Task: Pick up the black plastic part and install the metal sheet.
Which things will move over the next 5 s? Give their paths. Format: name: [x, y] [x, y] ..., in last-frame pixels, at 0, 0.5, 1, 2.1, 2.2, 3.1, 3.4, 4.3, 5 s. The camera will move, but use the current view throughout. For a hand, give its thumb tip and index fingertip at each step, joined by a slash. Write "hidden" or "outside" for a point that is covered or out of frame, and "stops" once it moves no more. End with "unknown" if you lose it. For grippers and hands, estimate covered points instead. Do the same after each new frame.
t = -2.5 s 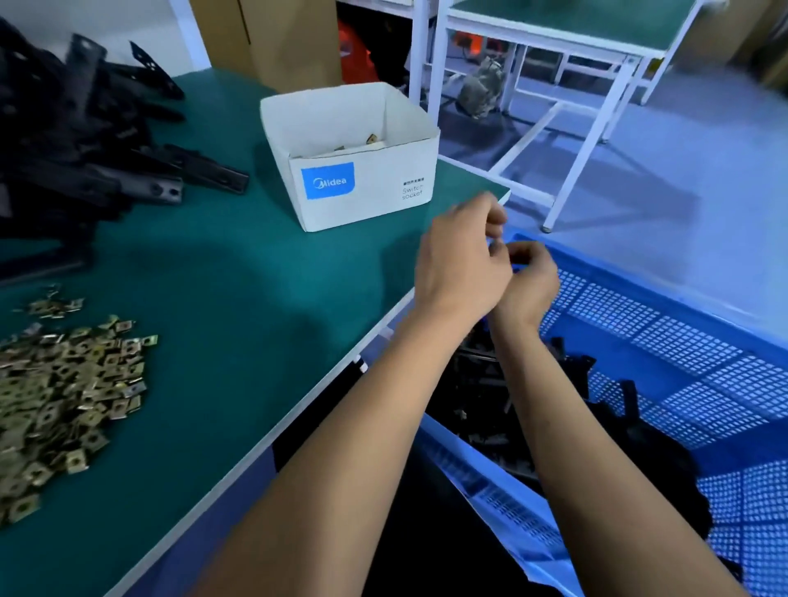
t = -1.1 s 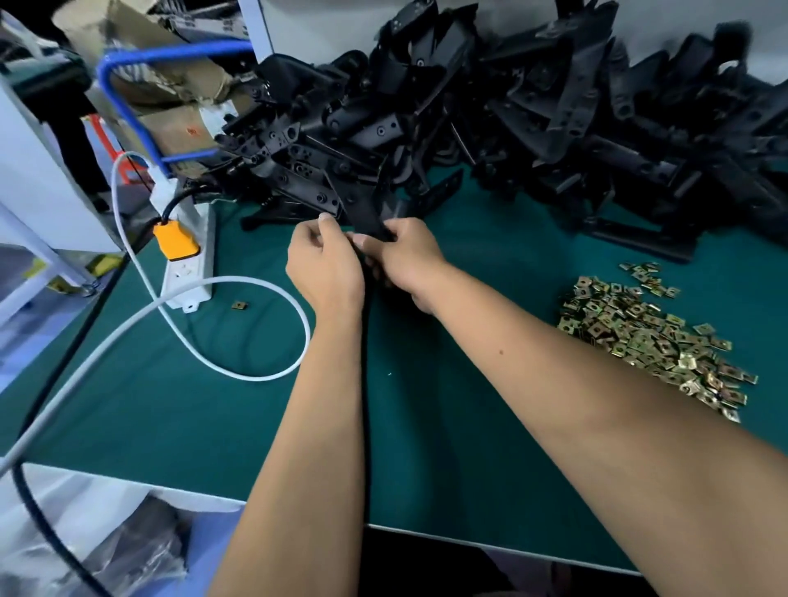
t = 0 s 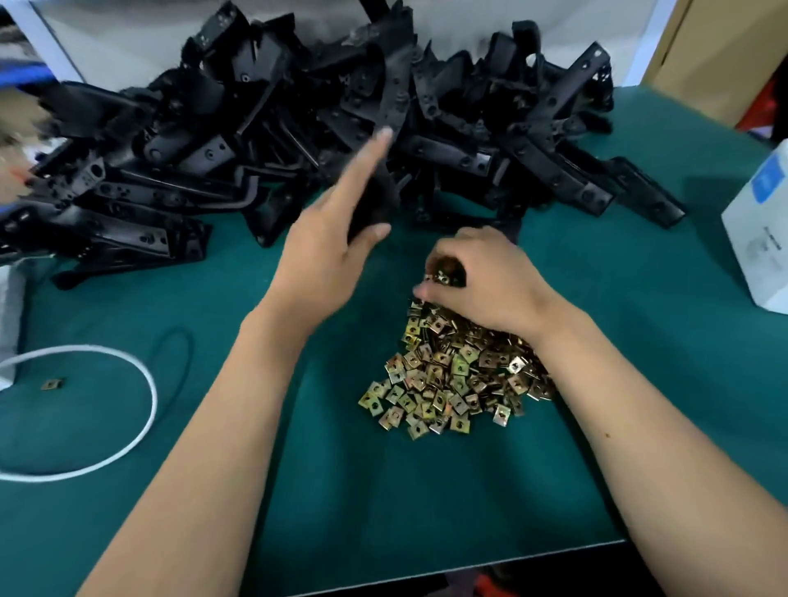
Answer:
black plastic bracket: [369, 203] [366, 254] [376, 248] [389, 257] [388, 257] [380, 233] [380, 232] [385, 235] [387, 237]
small brass metal clip: hidden [419, 254] [420, 270] [409, 272] [409, 272] [427, 236] [427, 243] [418, 248] [418, 253]
left hand: [379, 226]/[377, 134] [403, 267]/[389, 206] [419, 285]/[371, 198] [402, 278]/[401, 228] [401, 277]/[401, 231] [422, 275]/[358, 189] [420, 274]/[358, 191] [420, 280]/[365, 191] [422, 282]/[366, 193]
right hand: [415, 284]/[431, 275] [421, 247]/[420, 251] [424, 253]/[415, 262] [412, 280]/[401, 279] [410, 282]/[395, 279] [433, 243]/[423, 226] [428, 251]/[419, 233] [424, 252]/[425, 241] [422, 257]/[423, 249]

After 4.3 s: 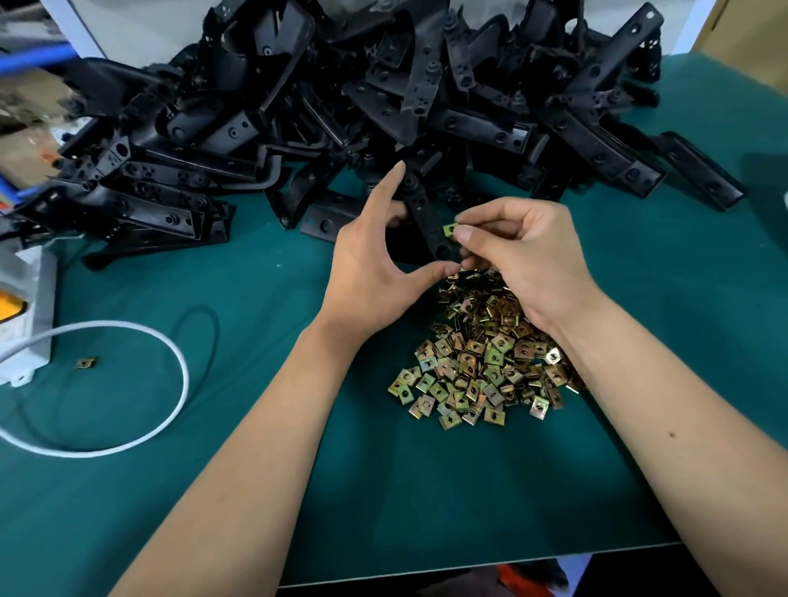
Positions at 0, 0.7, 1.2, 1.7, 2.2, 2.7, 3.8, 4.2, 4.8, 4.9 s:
black plastic bracket: [416, 217] [418, 219] [417, 217] [421, 222] [420, 225] [359, 206] [409, 212] [425, 220] [408, 222] [393, 219]
small brass metal clip: [451, 230] [450, 236] [452, 232] [451, 242] [437, 256] [383, 214] [428, 238] [440, 251] [422, 238] [409, 232]
small brass metal clip: hidden hidden hidden hidden hidden hidden [459, 219] [456, 216] [468, 225] [473, 234]
left hand: [452, 264]/[395, 170] [454, 267]/[396, 171] [453, 267]/[397, 172] [457, 274]/[404, 172] [454, 288]/[414, 176] [410, 231]/[324, 166] [446, 269]/[394, 167] [452, 285]/[420, 171] [436, 262]/[403, 172] [425, 253]/[387, 172]
right hand: [457, 235]/[458, 223] [455, 240]/[456, 231] [460, 236]/[458, 226] [454, 238]/[457, 234] [433, 250]/[449, 211] [447, 269]/[441, 266] [463, 227]/[458, 206] [463, 222]/[459, 204] [469, 227]/[464, 221] [472, 235]/[467, 235]

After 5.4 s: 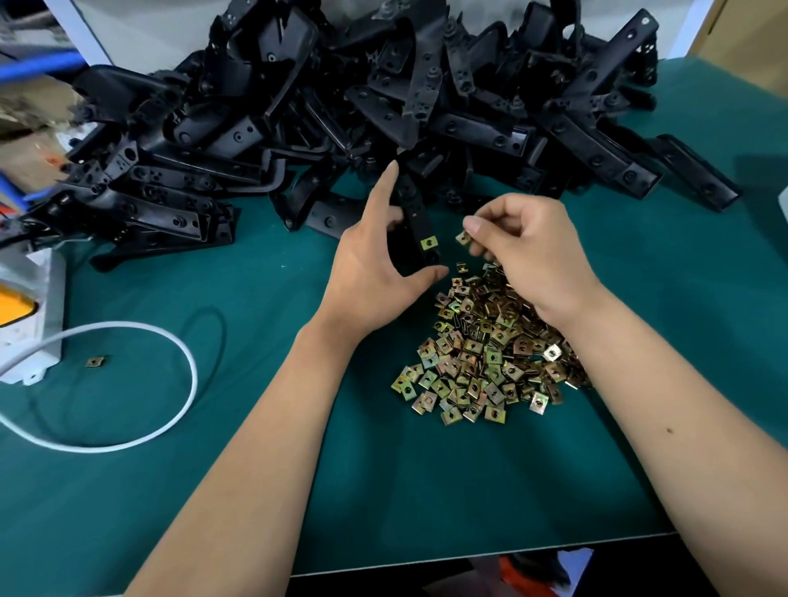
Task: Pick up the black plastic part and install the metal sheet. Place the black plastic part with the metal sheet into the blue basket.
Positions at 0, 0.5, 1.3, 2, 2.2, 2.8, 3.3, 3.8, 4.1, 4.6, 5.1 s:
black plastic bracket: [412, 219] [429, 227] [445, 233] [447, 240] [439, 232] [418, 224] [538, 214] outside outside hidden hidden
small brass metal clip: [428, 243] [442, 254] [455, 265] [460, 265] [457, 256] [437, 246] hidden hidden hidden hidden hidden
small brass metal clip: [464, 238] [462, 219] [462, 225] [456, 228] [446, 220] [422, 212] [548, 197] hidden hidden hidden hidden
left hand: [443, 268]/[390, 169] [453, 283]/[414, 180] [458, 295]/[437, 182] [467, 296]/[438, 183] [472, 287]/[422, 181] [455, 266]/[386, 175] [513, 249]/[509, 153] outside outside outside [428, 216]/[430, 189]
right hand: [467, 222]/[466, 228] [468, 226]/[466, 217] [469, 228]/[467, 217] [461, 234]/[464, 210] [457, 224]/[459, 206] [445, 236]/[437, 249] [534, 214]/[548, 203] outside outside outside [463, 262]/[465, 272]

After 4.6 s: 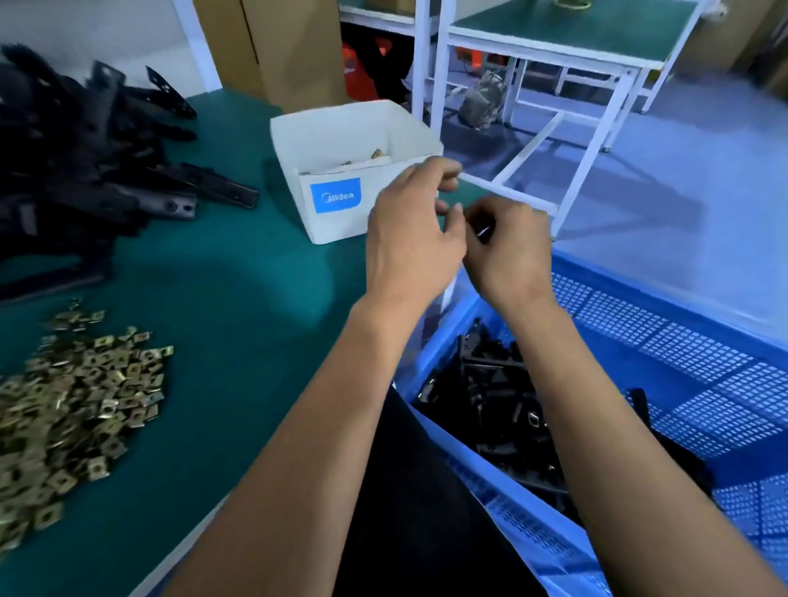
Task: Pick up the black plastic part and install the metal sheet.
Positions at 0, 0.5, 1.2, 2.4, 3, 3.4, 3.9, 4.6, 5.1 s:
left hand: [447, 211]/[459, 175] outside outside outside outside outside outside outside outside
right hand: [465, 220]/[463, 236] outside outside outside outside outside outside outside outside

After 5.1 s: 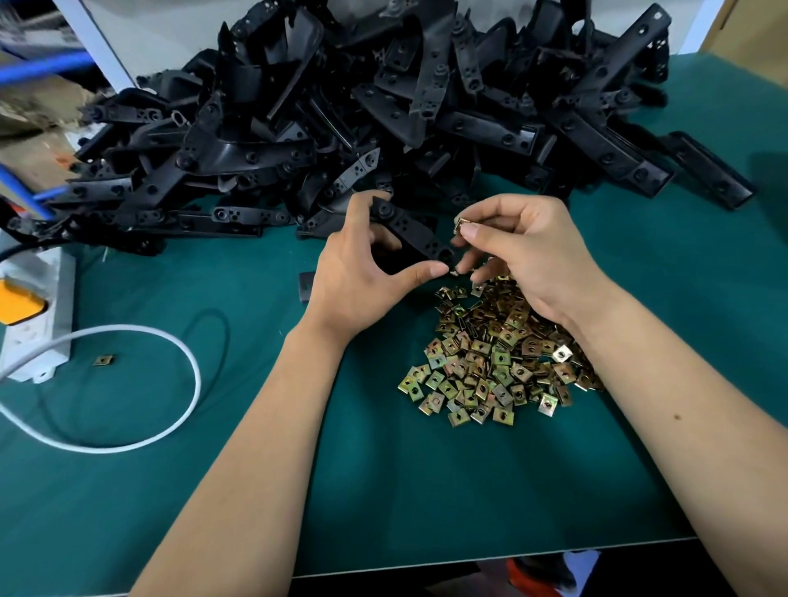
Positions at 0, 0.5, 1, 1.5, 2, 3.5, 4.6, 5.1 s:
black plastic bracket: [399, 223] [404, 227] [406, 228] [407, 230] [411, 231] [376, 218] [400, 232] [410, 231]
small brass metal clip: [461, 225] [453, 236] [451, 238] [450, 239] [447, 247] [409, 233] [434, 260] [445, 268]
small brass metal clip: hidden hidden hidden hidden hidden [463, 239] [453, 226] [442, 226]
left hand: [445, 260]/[386, 200] [448, 262]/[393, 205] [449, 266]/[394, 203] [447, 266]/[393, 203] [452, 273]/[399, 200] [419, 243]/[354, 203] [432, 244]/[389, 193] [438, 245]/[401, 179]
right hand: [466, 231]/[458, 224] [457, 229]/[457, 235] [458, 240]/[452, 233] [460, 240]/[449, 233] [448, 246]/[442, 240] [464, 235]/[455, 228] [461, 228]/[449, 221] [449, 222]/[447, 216]

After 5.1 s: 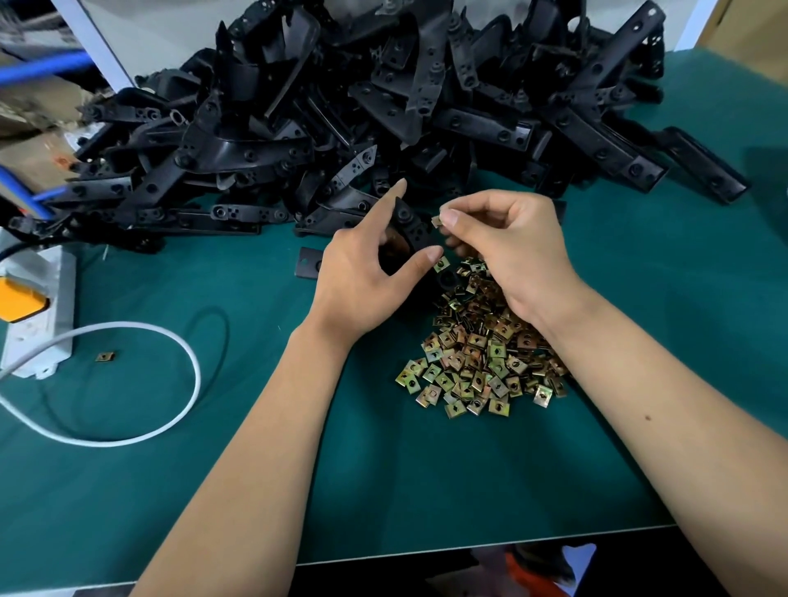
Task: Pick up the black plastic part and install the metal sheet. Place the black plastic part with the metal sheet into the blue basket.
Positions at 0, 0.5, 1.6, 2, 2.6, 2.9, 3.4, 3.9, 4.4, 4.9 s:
black plastic bracket: [406, 227] [411, 226] [414, 227] [417, 225] outside outside outside hidden hidden hidden
small brass metal clip: [441, 263] [444, 267] [449, 270] [450, 262] [753, 484] outside outside hidden hidden hidden
small brass metal clip: [438, 222] [433, 227] [429, 236] [429, 230] [732, 448] outside outside hidden hidden hidden
left hand: [434, 240]/[397, 176] [435, 243]/[396, 171] [449, 251]/[405, 166] [452, 245]/[398, 163] outside outside outside outside [301, 232]/[306, 227] [295, 232]/[296, 240]
right hand: [444, 218]/[442, 212] [437, 222]/[436, 213] [431, 231]/[446, 216] [474, 186]/[442, 200] outside outside outside outside [379, 257]/[375, 222] [384, 250]/[372, 217]

